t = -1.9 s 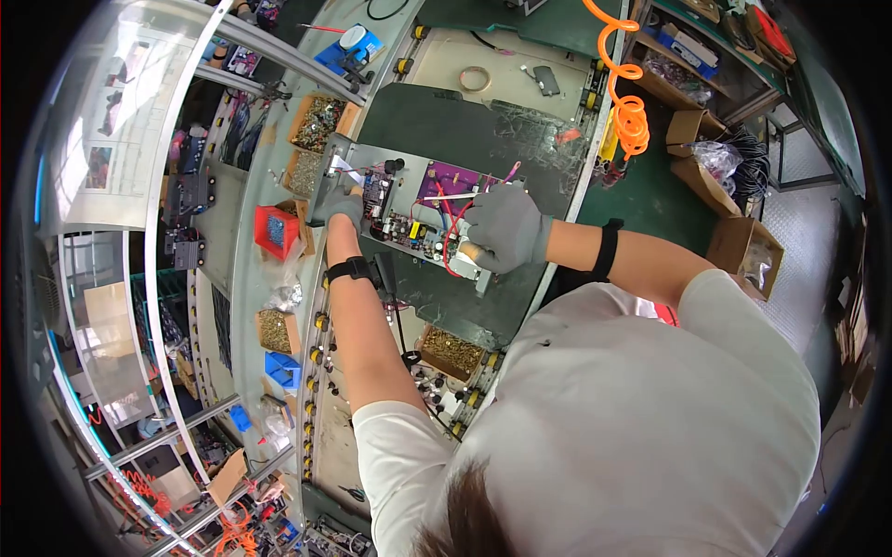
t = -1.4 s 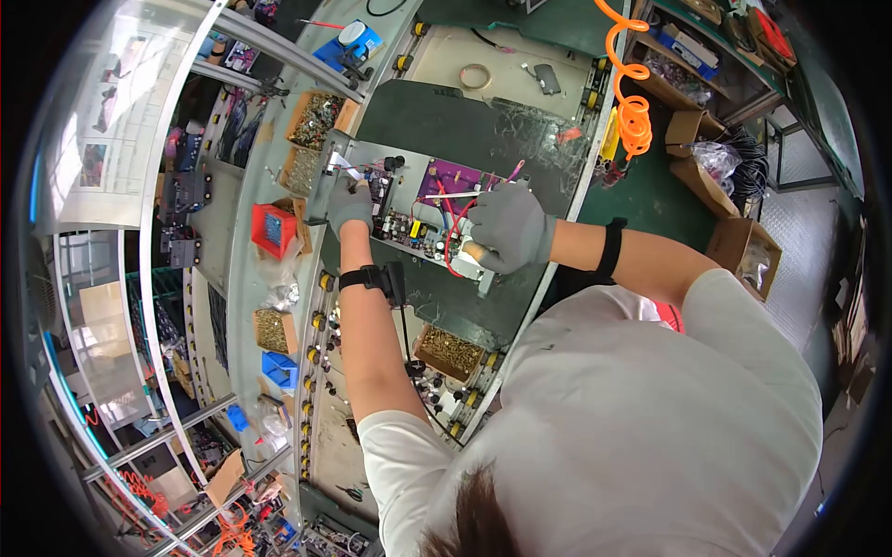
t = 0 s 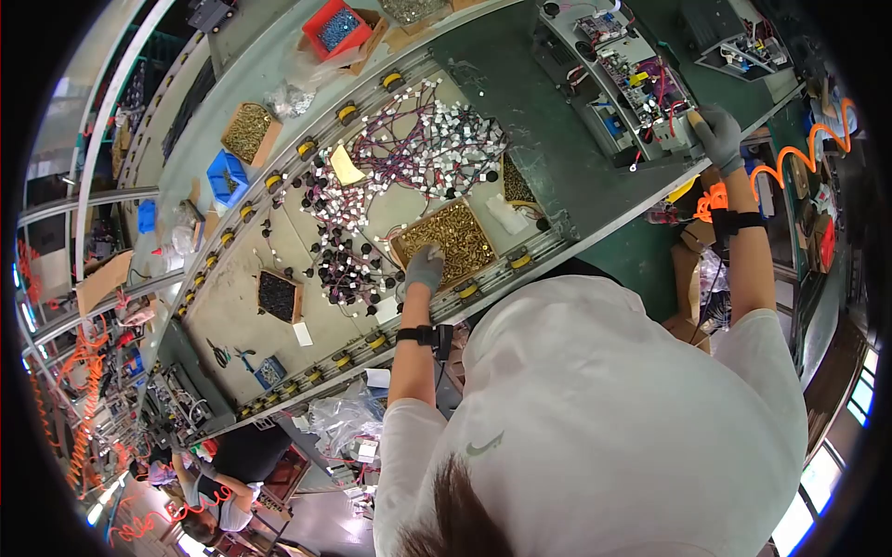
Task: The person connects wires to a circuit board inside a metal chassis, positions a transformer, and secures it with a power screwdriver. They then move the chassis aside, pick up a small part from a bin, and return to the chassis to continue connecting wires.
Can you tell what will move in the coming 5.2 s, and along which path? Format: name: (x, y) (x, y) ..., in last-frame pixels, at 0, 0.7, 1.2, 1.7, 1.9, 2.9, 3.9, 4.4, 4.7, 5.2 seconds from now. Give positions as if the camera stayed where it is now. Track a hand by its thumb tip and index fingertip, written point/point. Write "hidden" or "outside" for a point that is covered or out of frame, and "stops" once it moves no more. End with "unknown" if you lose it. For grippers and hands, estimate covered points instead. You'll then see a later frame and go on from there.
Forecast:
metal chassis with circuit boards: (620, 81) (623, 80) (624, 75) (623, 71) (625, 71) (592, 84) (535, 102) (526, 107) (528, 104) (550, 123)
dark green conveyor pallet: (571, 118) (571, 111) (571, 104) (582, 89) (581, 81) (550, 107) (536, 115) (533, 122) (533, 120) (526, 123)
short wire harness with white connectors: hidden hidden hidden hidden hidden (370, 246) (458, 237) (476, 251) (497, 236) (517, 192)
thin red wire with small white plug: hidden hidden hidden hidden hidden hidden hidden (494, 231) (514, 217) (537, 162)
left hand: (438, 257)/(431, 246) (440, 174)/(433, 161) (446, 164)/(435, 164) (434, 169)/(419, 158) (412, 167)/(394, 159) (379, 236)/(379, 228) (486, 239)/(482, 224) (510, 238)/(500, 220) (531, 227)/(521, 209) (553, 184)/(544, 167)
right hand: (695, 120)/(695, 120) (695, 116)/(700, 122) (694, 116)/(698, 121) (695, 121)/(705, 133) (693, 121)/(701, 132) (662, 139)/(672, 149) (605, 194)/(611, 188) (602, 214)/(599, 200) (608, 211)/(602, 197) (637, 215)/(635, 206)

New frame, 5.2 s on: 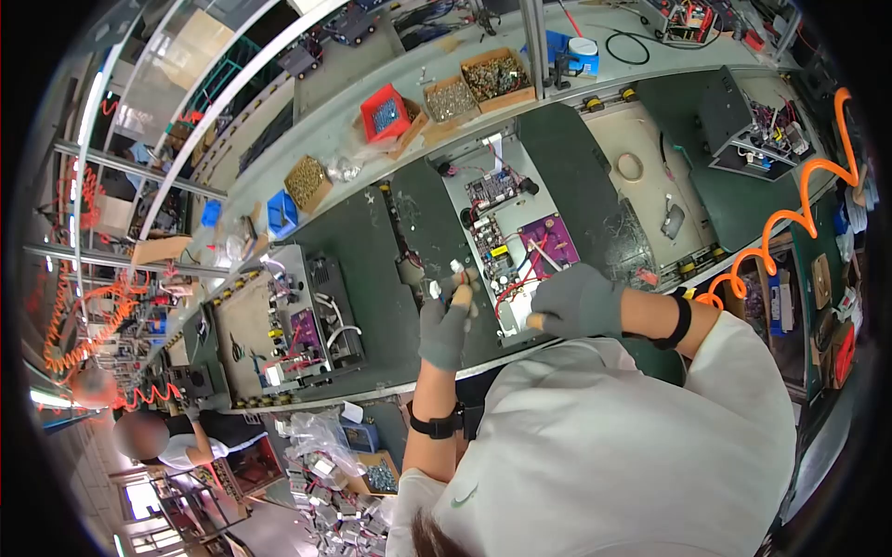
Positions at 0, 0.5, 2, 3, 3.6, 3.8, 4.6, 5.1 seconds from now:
metal chassis with circuit boards: (510, 234) (505, 237) (505, 237) (505, 237) (522, 257) stops
dark green conveyor pallet: (505, 230) (486, 258) stops
short wire harness with white connectors: (435, 290) (496, 271) (504, 343) (485, 303) (483, 297) (485, 293) stops
thin red wire with small white plug: (457, 269) (512, 245) (537, 279) (503, 285) (545, 280) stops
left hand: (462, 288)/(467, 273) (513, 284)/(521, 284) (518, 353)/(518, 330) (499, 292)/(496, 288) (503, 300)/(487, 288) (503, 298)/(490, 289) stops
right hand: (541, 323)/(550, 316) (521, 251)/(508, 255) (535, 277)/(552, 274) (507, 287)/(502, 272) (549, 277)/(558, 271) (547, 279)/(561, 277) (543, 280)/(557, 278) (551, 267)/(556, 262)

